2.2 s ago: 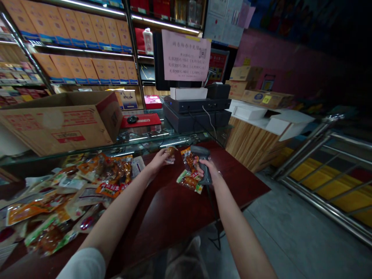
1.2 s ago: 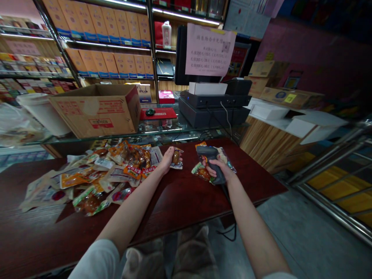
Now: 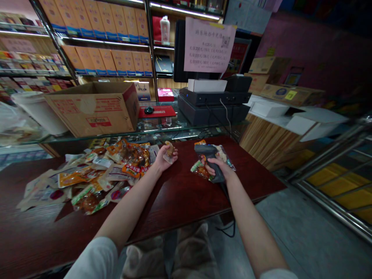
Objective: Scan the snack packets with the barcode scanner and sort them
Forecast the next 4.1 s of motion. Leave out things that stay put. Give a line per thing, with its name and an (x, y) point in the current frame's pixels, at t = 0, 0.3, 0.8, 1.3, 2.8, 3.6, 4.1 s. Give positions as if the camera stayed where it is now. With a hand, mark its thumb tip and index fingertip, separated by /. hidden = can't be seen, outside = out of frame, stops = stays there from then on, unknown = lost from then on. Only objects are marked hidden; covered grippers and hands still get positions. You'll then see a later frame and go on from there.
dark gray barcode scanner: (212, 160) (212, 160) (208, 164) (210, 162) (227, 153) (227, 153) (209, 150)
small clear packet of brown snack: (169, 151) (167, 152) (167, 151) (169, 151) (159, 146) (158, 152) (158, 152)
green-edged snack packet: (201, 170) (201, 170) (201, 170) (201, 170) (201, 170) (191, 151) (169, 142)
left hand: (171, 145)/(173, 146) (167, 144)/(173, 142) (167, 144)/(174, 142) (168, 145)/(174, 143) (170, 150)/(169, 146) (191, 157)/(185, 152) (165, 142)/(173, 145)
right hand: (208, 160)/(204, 158) (207, 161)/(202, 159) (203, 166)/(198, 163) (206, 164)/(200, 161) (222, 148)/(221, 148) (222, 150)/(222, 150) (203, 149)/(200, 148)

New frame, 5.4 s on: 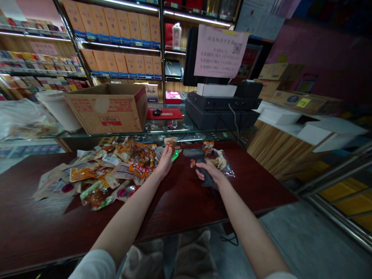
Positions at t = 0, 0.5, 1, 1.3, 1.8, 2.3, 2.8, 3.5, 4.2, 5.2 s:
dark gray barcode scanner: (201, 163) (210, 158) (227, 156) (227, 156) (216, 157) (209, 159) (235, 157) (233, 159) (230, 165) (228, 166)
green-edged snack packet: (171, 148) (164, 156) (172, 158) stops
orange-red snack packet: (207, 149) (207, 149) (207, 149) (211, 152) (192, 149) (183, 154) (166, 153) (170, 162) stops
clear packet with tan drumstick: (216, 162) (216, 162) (216, 162) (216, 162) (216, 162) (216, 162) (216, 162) (209, 158) (197, 155) (191, 150)
left hand: (172, 145)/(175, 145) (163, 151)/(160, 147) (196, 150)/(191, 148) (205, 158)/(199, 153) (187, 159)/(183, 153) (182, 165)/(180, 157) (158, 155)/(156, 148) (211, 160)/(208, 158) (192, 151)/(198, 149) (187, 145)/(196, 148)
right hand: (196, 165)/(194, 162) (205, 157)/(203, 155) (221, 151)/(222, 151) (221, 151)/(222, 152) (210, 154)/(209, 151) (204, 158)/(202, 156) (229, 155)/(227, 154) (229, 157)/(225, 157) (226, 164)/(222, 163) (224, 166)/(218, 165)

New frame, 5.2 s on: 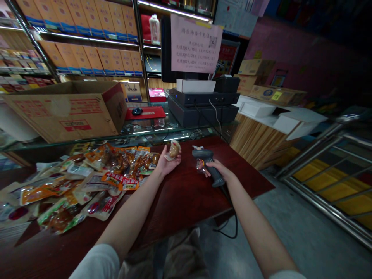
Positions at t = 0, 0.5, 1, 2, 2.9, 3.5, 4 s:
dark gray barcode scanner: (210, 164) (209, 164) (209, 164) (213, 158) (219, 155) (216, 158) (216, 160)
clear packet with tan drumstick: (173, 150) (174, 150) (176, 151) (158, 159) (151, 160) stops
clear packet with pale chicken foot: (199, 159) (199, 159) (199, 159) (199, 159) (192, 150) (187, 151) (182, 144)
left hand: (169, 146)/(179, 147) (172, 148)/(178, 146) (173, 149)/(180, 146) (161, 149)/(162, 145) (191, 158)/(187, 152) (178, 149)/(187, 149) (179, 147)/(178, 140)
right hand: (206, 164)/(201, 163) (205, 165)/(201, 164) (204, 166)/(201, 164) (208, 156)/(206, 155) (215, 153)/(212, 151) (210, 158)/(207, 155) (211, 159)/(207, 156)

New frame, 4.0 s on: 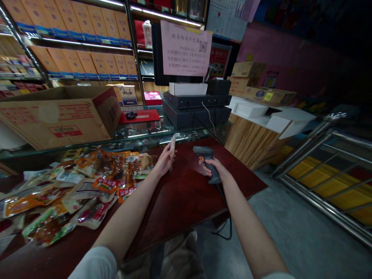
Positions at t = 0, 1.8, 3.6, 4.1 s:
dark gray barcode scanner: (209, 161) (206, 161) (145, 172) (152, 172)
clear packet with pale chicken foot: (173, 147) (164, 152) hidden hidden
pile of assorted snack packets: (61, 195) (61, 195) (92, 188) (108, 190)
left hand: (173, 150)/(173, 143) (166, 158)/(166, 155) (43, 185)/(48, 183) (79, 187)/(82, 180)
right hand: (205, 161)/(201, 158) (207, 156)/(200, 158) (139, 158)/(143, 161) (146, 158)/(150, 161)

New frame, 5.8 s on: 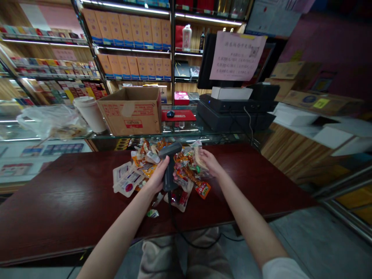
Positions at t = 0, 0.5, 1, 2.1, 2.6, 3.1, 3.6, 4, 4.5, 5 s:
dark gray barcode scanner: (170, 162) (185, 163) (185, 167) (186, 168) (176, 161) (174, 160) (189, 160) (188, 161) (189, 163) (190, 164)
small clear packet of brown snack: hidden hidden hidden hidden (202, 159) (203, 155) (229, 154) (223, 157) (218, 158) (216, 157)
clear packet with pale chicken foot: (198, 157) (237, 140) (235, 154) (212, 156) (235, 162) (246, 167) stops
left hand: (170, 155)/(175, 160) (188, 157)/(193, 165) (187, 161)/(193, 168) (187, 162)/(190, 170) (177, 153)/(180, 162) (176, 149)/(178, 160) (195, 150)/(193, 159) (192, 154)/(191, 164) (193, 156)/(192, 164) (195, 157)/(194, 166)
right hand: (197, 156)/(196, 152) (217, 150)/(218, 146) (219, 153)/(210, 152) (212, 163)/(207, 154) (225, 158)/(231, 153) (199, 158)/(201, 154) (228, 150)/(221, 149) (218, 152)/(219, 150) (218, 151)/(216, 151) (220, 150)/(219, 150)

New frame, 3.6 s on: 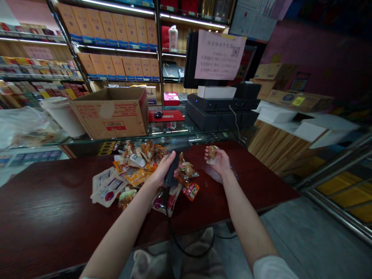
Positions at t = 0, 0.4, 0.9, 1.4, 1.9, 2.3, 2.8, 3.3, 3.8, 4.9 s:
dark gray barcode scanner: (173, 161) (172, 163) (174, 164) (175, 166) (177, 168) (169, 162) (161, 162) (167, 165) (175, 171) (157, 158)
small clear packet of brown snack: (212, 153) (207, 156) (201, 158) (199, 157) (200, 156) (211, 158) stops
clear packet with tan drumstick: (187, 169) (187, 169) (187, 169) (187, 169) (187, 169) (187, 169) (187, 170) (200, 158) (202, 156) (216, 157)
left hand: (177, 151)/(178, 160) (176, 155)/(176, 165) (177, 157)/(178, 166) (179, 159)/(180, 168) (182, 161)/(181, 173) (174, 154)/(173, 164) (164, 149)/(165, 160) (169, 152)/(170, 162) (179, 160)/(182, 172) (155, 144)/(163, 157)
right hand: (215, 149)/(208, 148) (205, 151)/(207, 149) (205, 150)/(203, 150) (207, 149)/(207, 150) (207, 148)/(207, 149) (216, 157)/(219, 152) (189, 167)/(189, 167) (197, 158)/(200, 151) (201, 151)/(201, 151) (209, 154)/(209, 150)

